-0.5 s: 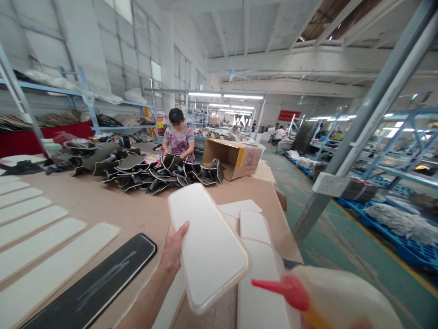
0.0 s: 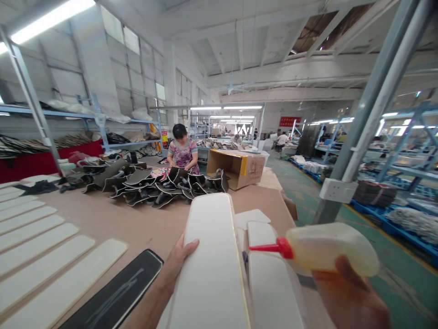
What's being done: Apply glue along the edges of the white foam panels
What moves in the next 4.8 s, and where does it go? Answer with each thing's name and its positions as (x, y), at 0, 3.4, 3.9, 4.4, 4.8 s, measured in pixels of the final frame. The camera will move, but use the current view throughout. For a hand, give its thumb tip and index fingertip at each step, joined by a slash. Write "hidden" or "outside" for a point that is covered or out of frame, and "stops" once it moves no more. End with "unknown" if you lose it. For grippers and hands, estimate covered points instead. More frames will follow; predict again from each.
glue bottle with red nozzle: (325, 249) hidden hidden (350, 275) (359, 252)
white foam panel: (209, 270) (212, 242) (211, 252) (210, 271) (202, 310)
left hand: (202, 240)/(198, 225) (233, 251)/(236, 221) unknown

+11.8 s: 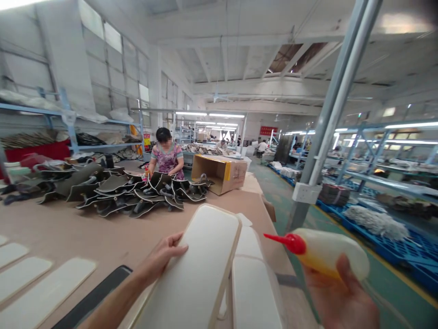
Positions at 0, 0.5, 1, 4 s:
glue bottle with red nozzle: hidden (327, 238) (321, 244) (253, 280)
white foam panel: (192, 274) (186, 292) (185, 292) (197, 278)
left hand: (191, 248)/(198, 237) (183, 262)/(197, 245) (179, 265)/(195, 242) (194, 248)/(200, 235)

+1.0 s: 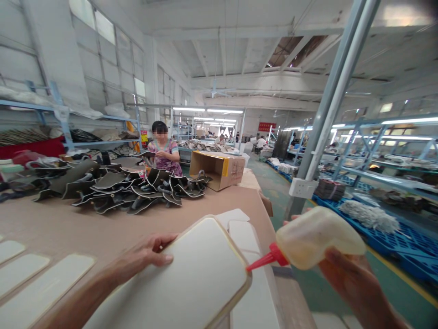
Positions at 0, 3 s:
glue bottle with red nozzle: (315, 239) (248, 274)
white foam panel: (179, 287) (193, 272)
left hand: (173, 260)/(190, 238) (190, 243)/(197, 230)
right hand: (319, 245)/(310, 213) (251, 268)/(256, 255)

